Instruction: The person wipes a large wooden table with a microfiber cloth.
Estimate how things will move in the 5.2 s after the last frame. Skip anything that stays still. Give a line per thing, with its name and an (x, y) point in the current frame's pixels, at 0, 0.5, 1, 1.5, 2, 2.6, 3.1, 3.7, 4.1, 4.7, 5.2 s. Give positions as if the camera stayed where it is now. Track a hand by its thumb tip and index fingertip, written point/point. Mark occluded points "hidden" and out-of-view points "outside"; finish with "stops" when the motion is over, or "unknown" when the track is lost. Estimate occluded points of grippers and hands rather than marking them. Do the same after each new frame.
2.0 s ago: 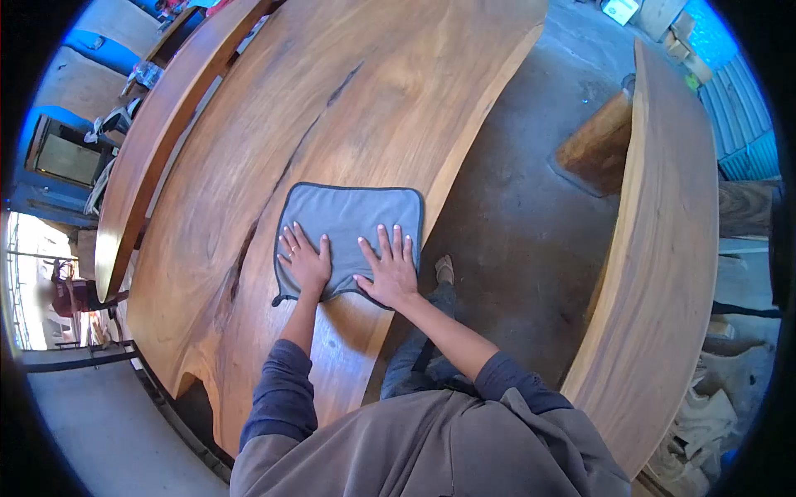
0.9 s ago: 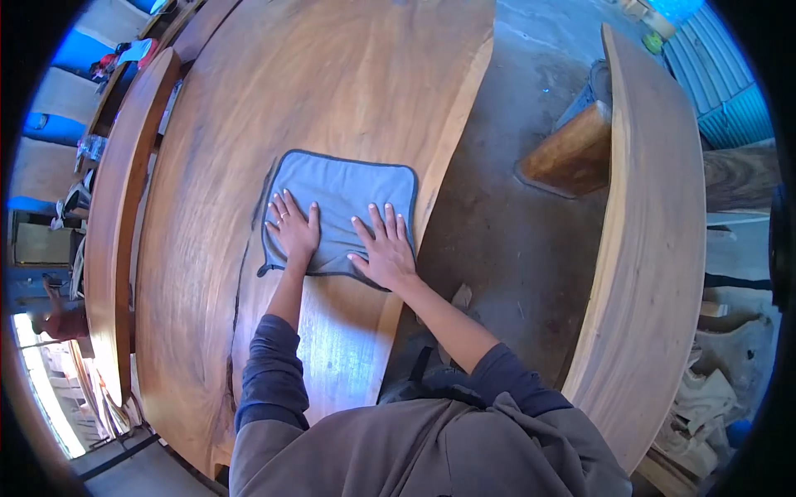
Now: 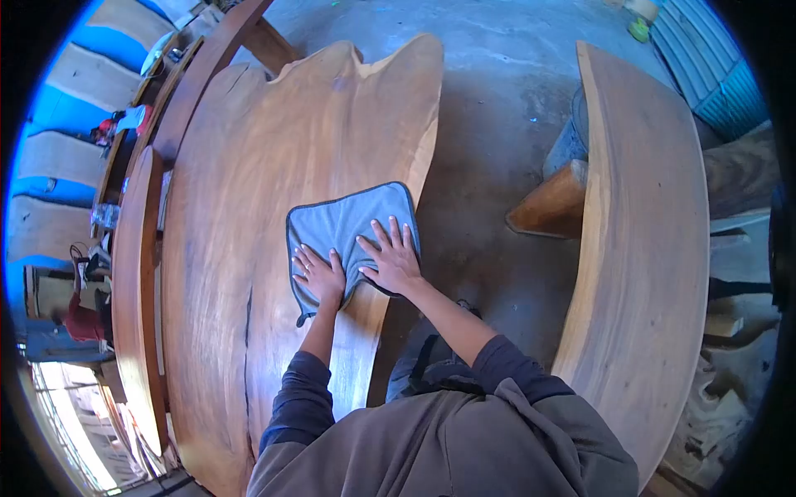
gray and yellow microfiber cloth: (352, 242) (356, 183) (400, 126) (465, 182) (582, 170) (568, 169) (556, 163) (566, 97) (557, 93) (595, 102) (580, 152)
left hand: (333, 252)/(302, 247) (330, 182)/(301, 173) (391, 118)/(378, 105) (465, 169)/(457, 166) (561, 157)/(561, 148) (555, 166)/(550, 166) (562, 147)/(569, 126) (564, 85)/(559, 64) (559, 80)/(549, 61) (604, 90)/(598, 74) (599, 152)/(605, 133)
right hand: (363, 268)/(360, 236) (366, 215)/(368, 184) (409, 164)/(407, 150) (492, 170)/(492, 179) (598, 248)/(601, 253) (560, 183)/(576, 178) (550, 181)/(555, 198) (535, 105)/(569, 91) (543, 97)/(564, 90) (586, 114)/(611, 104) (541, 172)/(588, 155)

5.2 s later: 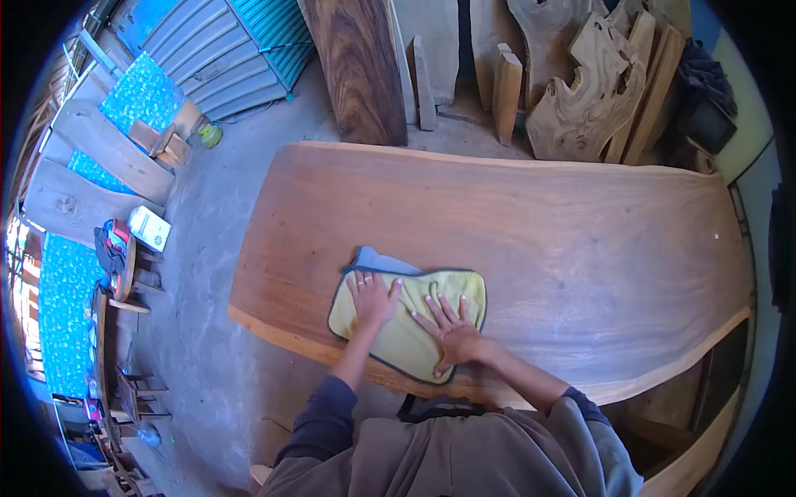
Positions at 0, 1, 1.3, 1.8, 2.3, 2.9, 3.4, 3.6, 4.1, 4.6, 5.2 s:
gray and yellow microfiber cloth: (407, 317) (281, 284) (291, 257) (326, 266) (281, 285) (275, 267) (275, 230) (274, 260) (272, 295) (277, 274) (292, 204)
left hand: (398, 283)/(371, 266) (263, 266)/(253, 262) (273, 232)/(264, 227) (318, 241)/(308, 226) (264, 278)/(254, 263) (262, 247)/(252, 235) (264, 209)/(255, 202) (264, 243)/(254, 233) (260, 289)/(249, 274) (268, 256)/(259, 245) (288, 188)/(283, 179)
right hand: (439, 375)/(413, 314) (282, 299)/(281, 277) unknown

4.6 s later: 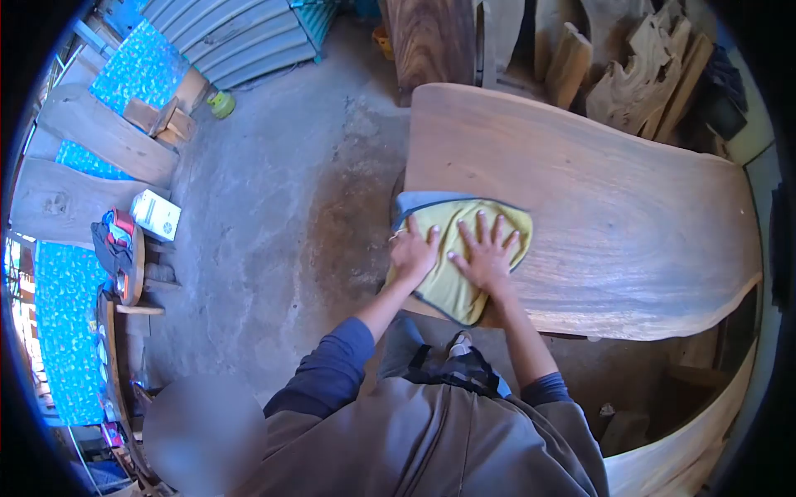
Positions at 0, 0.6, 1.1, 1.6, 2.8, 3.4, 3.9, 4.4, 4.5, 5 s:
gray and yellow microfiber cloth: (456, 251) (452, 163) (452, 122) (452, 112) (444, 100) (464, 94) (526, 109) (579, 129) (585, 131) (624, 144)
left hand: (435, 229)/(408, 216) (441, 143)/(421, 133) (442, 101)/(426, 94) (443, 96)/(433, 85) (457, 91)/(466, 88) (485, 91)/(489, 92) (550, 110)/(550, 110) (599, 130)/(595, 128) (607, 132)/(602, 130) (640, 141)/(633, 137)
right hand: (450, 254)/(463, 222) (452, 165)/(468, 142) (469, 113)/(482, 102) (474, 105)/(490, 99) (446, 101)/(469, 103) (458, 96)/(481, 101) (526, 108)/(549, 117) (584, 134)/(604, 145) (589, 134)/(608, 147) (632, 146)/(647, 161)

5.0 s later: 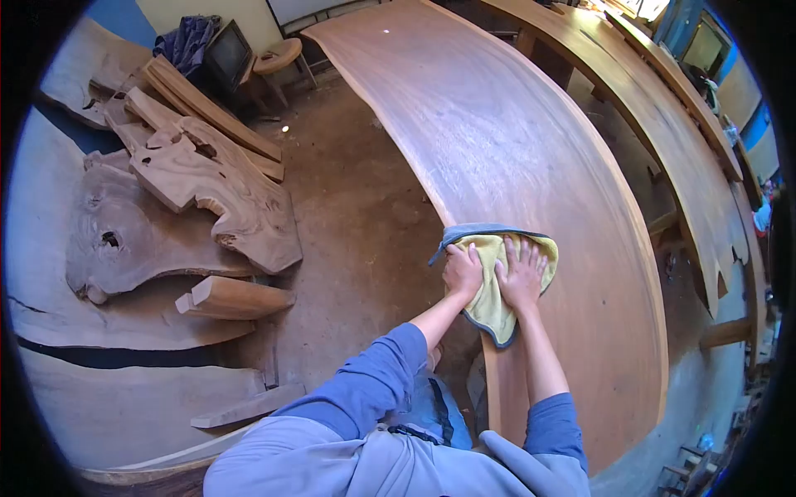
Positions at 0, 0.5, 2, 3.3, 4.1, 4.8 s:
gray and yellow microfiber cloth: (495, 276) (464, 219) (440, 185) (597, 365) (553, 367) (648, 323)
left hand: (473, 243)/(456, 250) (442, 180)/(420, 189) (421, 160)/(405, 168) (505, 222)/(501, 194) (501, 197)/(501, 173) (512, 182)/(511, 158)

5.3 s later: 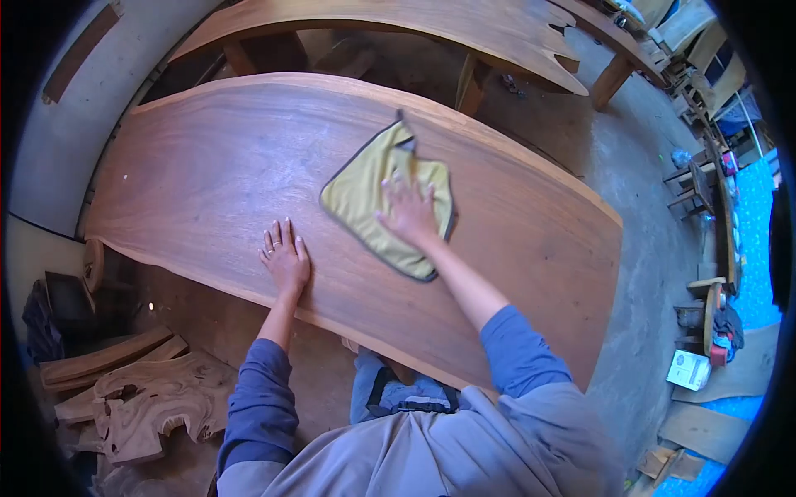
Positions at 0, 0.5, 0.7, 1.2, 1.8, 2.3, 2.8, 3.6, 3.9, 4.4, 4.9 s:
gray and yellow microfiber cloth: (391, 201) (497, 308) (550, 290) (430, 266) (406, 304) (439, 312) (385, 288) (524, 328) (479, 298) (476, 336) (428, 307)
left hand: (298, 240)/(285, 220) (287, 244)/(278, 225) (289, 239)/(278, 223) (300, 235)/(283, 217) (319, 216)/(304, 196) (327, 210)/(313, 190) (336, 239)/(321, 219) (343, 233)/(319, 216) (369, 239)/(346, 216) (368, 235)/(349, 209) (374, 235)/(356, 212)
right hand: (376, 212)/(387, 180) (504, 321)/(522, 293) (549, 292)/(575, 277) (410, 289)/(426, 249) (406, 347)/(401, 313) (434, 340)/(439, 309) (390, 318)/(378, 286) (525, 331)/(547, 315) (476, 298)/(494, 273) (464, 365)/(482, 339) (420, 306)/(434, 280)

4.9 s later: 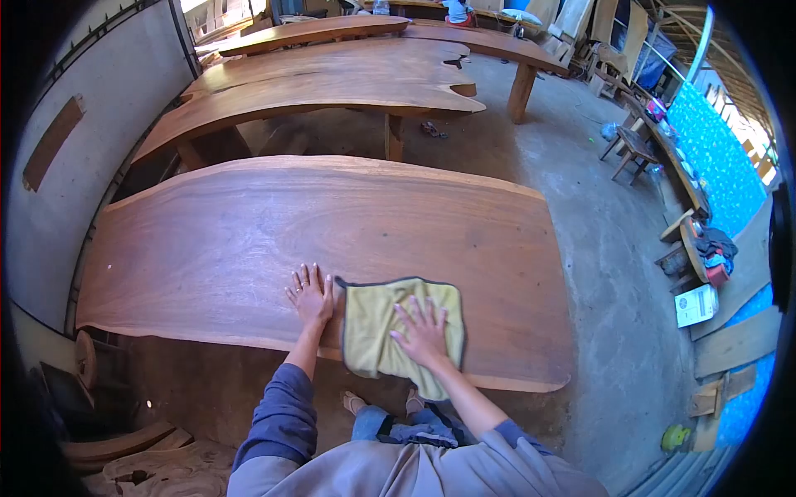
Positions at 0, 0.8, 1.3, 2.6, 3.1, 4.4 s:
gray and yellow microfiber cloth: (400, 333) (482, 313) (414, 333) (469, 335) (396, 322) (492, 358)
left hand: (332, 280)/(311, 265) (370, 295)/(347, 270) (351, 281)/(347, 261) unknown
right hand: (392, 333)/(398, 305) (489, 303)/(511, 287) (395, 368)/(408, 326) (454, 370)/(469, 328) (385, 346)/(384, 310) (476, 378)/(498, 345)

